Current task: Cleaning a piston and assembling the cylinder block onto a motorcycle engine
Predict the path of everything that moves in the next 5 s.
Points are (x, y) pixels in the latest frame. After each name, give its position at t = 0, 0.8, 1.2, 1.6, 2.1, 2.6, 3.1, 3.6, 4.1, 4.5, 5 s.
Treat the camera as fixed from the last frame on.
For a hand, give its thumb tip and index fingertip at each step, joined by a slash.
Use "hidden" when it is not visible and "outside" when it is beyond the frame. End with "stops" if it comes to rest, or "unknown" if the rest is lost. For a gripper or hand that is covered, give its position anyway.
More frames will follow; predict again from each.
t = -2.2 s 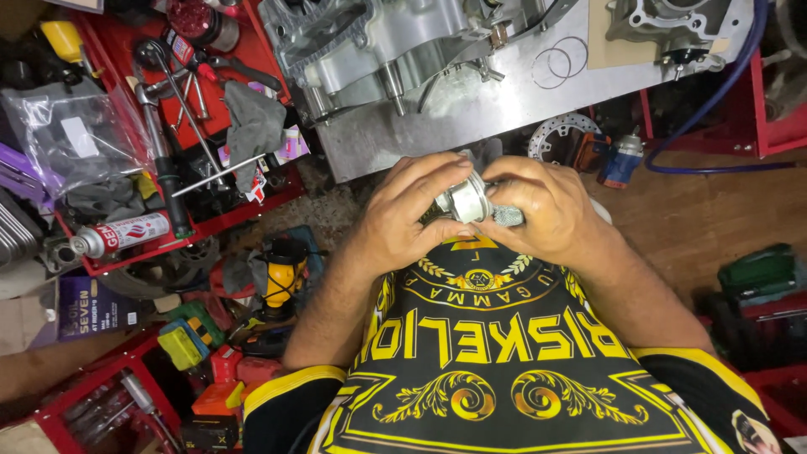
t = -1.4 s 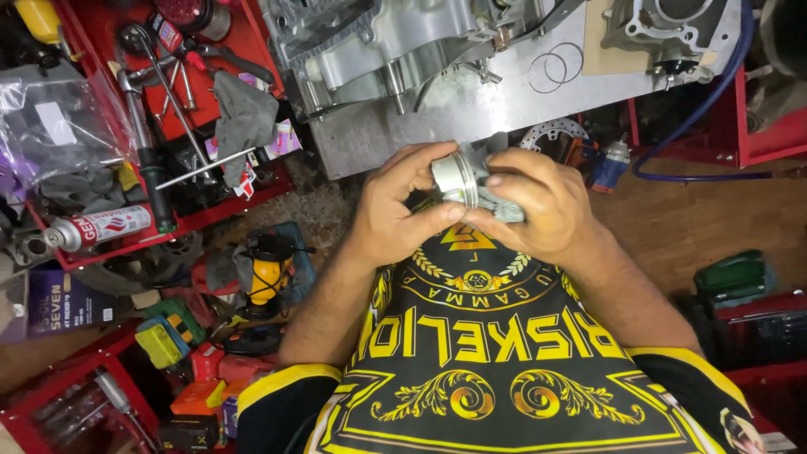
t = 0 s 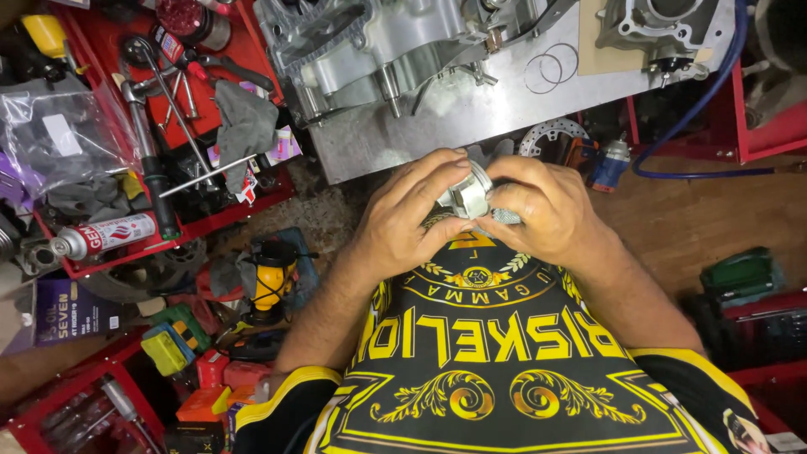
silver piston: (468, 194) (454, 182) (475, 184) (481, 177) (492, 154) (503, 159) (460, 190) (436, 191) (451, 194) (458, 198) (456, 203)
grey-green wiping cloth: (504, 214) (504, 226) (518, 205) (540, 170) (564, 124) (543, 179) (501, 221) (464, 219) (489, 229) (494, 216) (497, 221)
thin piston ring: hidden hidden (487, 185) (525, 123) (561, 64) (545, 73) stops
left hand: (472, 220)/(466, 166) (446, 205)/(454, 146) (466, 206)/(479, 154) (471, 173)/(490, 153) (475, 159)/(490, 129) (497, 194)/(486, 128) (467, 219)/(458, 156) (431, 187)/(433, 179) (451, 226)/(446, 162) (461, 224)/(455, 168) (463, 229)/(453, 168)
right hand: (469, 210)/(492, 198) (479, 208)/(482, 147) (494, 177)/(495, 153) (529, 137)/(527, 130) (568, 88)/(576, 69) (514, 193)/(515, 125) (470, 239)/(484, 155) (441, 210)/(435, 174) (467, 223)/(459, 158) (461, 216)/(471, 177) (465, 224)/(482, 183)

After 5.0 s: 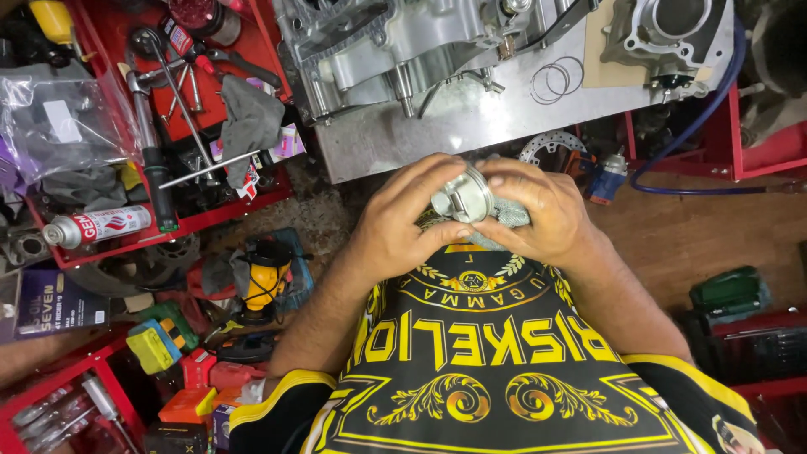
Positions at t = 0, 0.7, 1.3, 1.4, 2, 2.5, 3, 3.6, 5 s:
silver piston: (464, 198) (472, 200) (458, 196) (458, 195) (463, 183) (458, 185) (474, 194) (450, 171) (479, 183)
grey-green wiping cloth: (504, 217) (507, 239) (501, 219) (502, 217) (500, 218) (509, 227) (515, 216) (547, 135) (516, 203)
thin piston ring: hidden hidden hidden hidden hidden hidden (484, 195) (548, 85) (554, 85)
left hand: (470, 224)/(463, 163) (472, 229)/(472, 166) (475, 230)/(449, 165) (475, 229)/(448, 164) (479, 215)/(448, 153) (457, 205)/(465, 146) (471, 219)/(477, 163) (434, 160)/(449, 161) (488, 207)/(477, 156)
right hand: (471, 220)/(492, 178) (491, 218)/(470, 164) (465, 219)/(483, 176) (467, 219)/(489, 175) (473, 207)/(496, 196) (481, 206)/(496, 149) (493, 183)/(496, 169) (557, 105)/(556, 98) (486, 209)/(491, 163)

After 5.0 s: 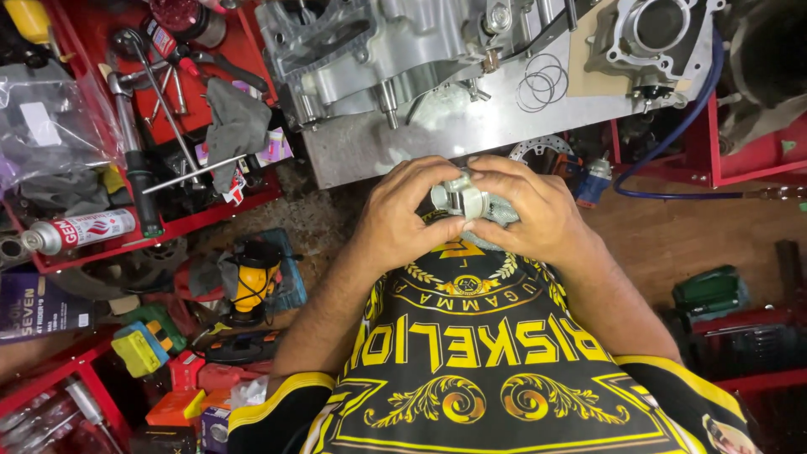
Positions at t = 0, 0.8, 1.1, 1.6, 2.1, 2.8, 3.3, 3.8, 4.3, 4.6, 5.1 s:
silver piston: (460, 197) (459, 200) (462, 204) (457, 201) (479, 220) (464, 223) (465, 230) (467, 234) (474, 235) (474, 227) (484, 227)
grey-green wiping cloth: (496, 217) (490, 232) (492, 238) (490, 235) (509, 254) (504, 242) (507, 248) (504, 252) (508, 249) (507, 247) (502, 240)
left hand: (469, 220)/(458, 170) (468, 222)/(454, 183) (472, 226)/(458, 186) (462, 224)/(445, 173) (480, 247)/(487, 199) (481, 254)/(459, 194) (481, 255)/(469, 203) (474, 260)/(471, 204) (472, 256)/(488, 195) (475, 249)/(484, 184) (470, 241)/(493, 193)
right hand: (467, 222)/(471, 177) (462, 221)/(481, 216) (461, 225)/(482, 223) (467, 233)/(474, 184) (491, 234)/(466, 180) (475, 249)/(483, 204) (482, 249)/(494, 207) (481, 254)/(482, 204) (484, 249)/(489, 202) (485, 243)/(489, 198) (479, 240)/(491, 204)

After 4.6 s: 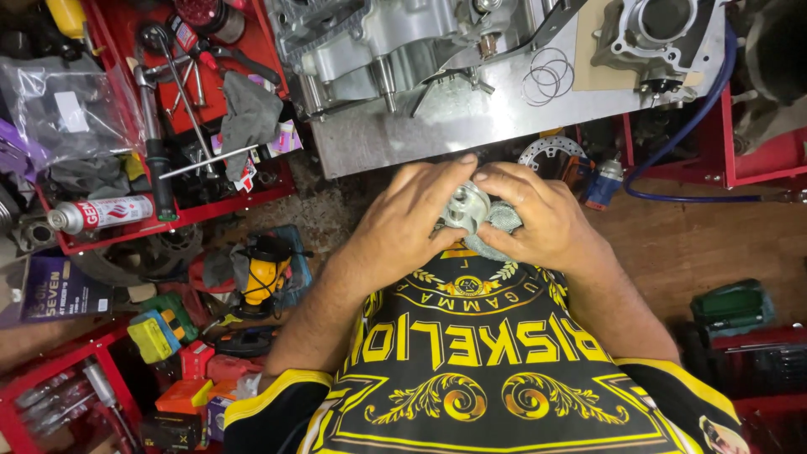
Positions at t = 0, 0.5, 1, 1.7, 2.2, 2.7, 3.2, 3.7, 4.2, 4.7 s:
silver piston: (464, 207) (474, 206) (470, 185) (471, 181) (469, 164) (457, 165) (462, 163) (500, 154) (507, 149) (378, 138)
grey-green wiping cloth: (497, 228) (493, 221) (503, 214) (515, 195) (538, 124) (559, 133) (637, 80) (536, 172) (540, 191) (421, 188)
thin piston ring: hidden hidden hidden (483, 171) (517, 115) (540, 77) stops
left hand: (466, 231)/(471, 159) (461, 222)/(478, 167) (473, 211)/(468, 158) (473, 206)/(470, 149) (460, 163)/(466, 149) (434, 176)/(432, 149) (439, 178)/(435, 155) (504, 174)/(467, 145) (483, 174)/(476, 146) (326, 159)/(323, 127)
right hand: (476, 225)/(478, 177) (471, 222)/(481, 184) (479, 211)/(492, 160) (505, 175)/(504, 172) (531, 133)/(538, 141) (557, 110)/(566, 98) (677, 27)/(682, 26) (515, 190)/(501, 120) (520, 189)/(484, 123) (398, 170)/(384, 129)

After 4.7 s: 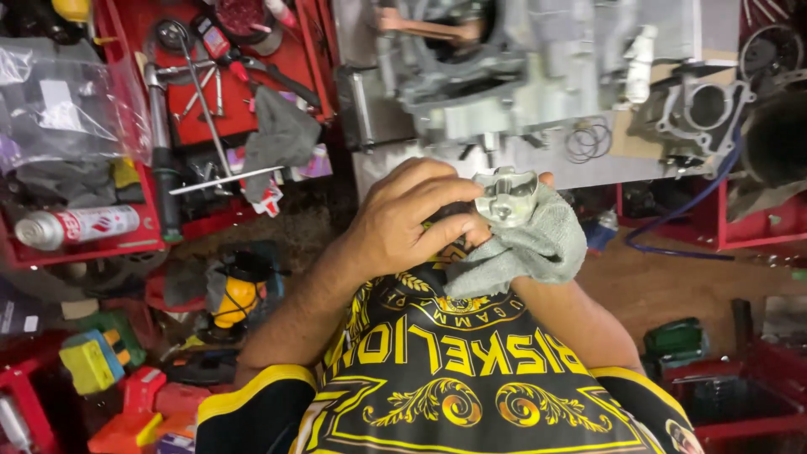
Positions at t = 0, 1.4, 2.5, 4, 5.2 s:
silver piston: (508, 198) (468, 247) (457, 219) (205, 246) outside
grey-green wiping cloth: (527, 246) (459, 297) (448, 279) (270, 221) (80, 287)
T-handle socket wrench: (214, 124) (214, 124) (214, 124) (214, 124) (68, 186)
left hand: (473, 219)/(481, 188) (446, 248)/(454, 234) (431, 253)/(466, 174) (171, 237)/(197, 224) outside
right hand: (517, 229)/(479, 178) (444, 284)/(473, 214) (435, 262)/(467, 194) (288, 231)/(263, 214) (49, 276)/(87, 276)

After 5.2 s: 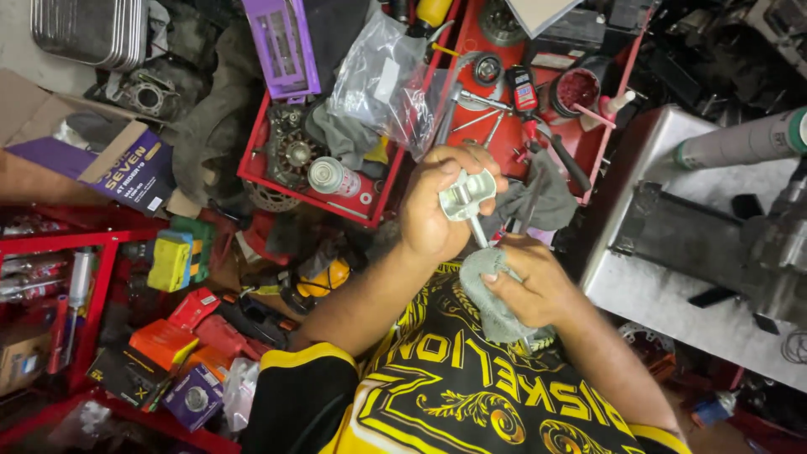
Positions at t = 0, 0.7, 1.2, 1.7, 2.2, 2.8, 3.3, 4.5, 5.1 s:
silver piston: (467, 194) (447, 175) (408, 193) (532, 204) (638, 331) (731, 446) (738, 393) (723, 294) (730, 261)
grey-green wiping cloth: (497, 293) (495, 247) (520, 255) (547, 265) (618, 380) outside outside (763, 306) (743, 264)
steel piston pin: (478, 231) (472, 201) (396, 167) (545, 175) (628, 293) (702, 443) (694, 381) (682, 282) (709, 277)
T-handle socket wrench: (530, 208) (493, 153) (480, 135) (500, 128) stops
left hand: (453, 170)/(476, 173) (428, 153)/(450, 149) (389, 172)/(397, 149) (519, 235)/(558, 156) (625, 370)/(658, 293) outside/(710, 437) (699, 409)/(740, 354) (695, 307)/(743, 263) (705, 267)/(792, 234)
right hand: (485, 273)/(493, 282) (481, 240)/(493, 227) (478, 208)/(481, 211) (542, 258)/(566, 232) (658, 354)/(642, 323) (759, 445)/(730, 409) outside/(772, 378) (778, 290)/(767, 287) (740, 267)/(744, 240)

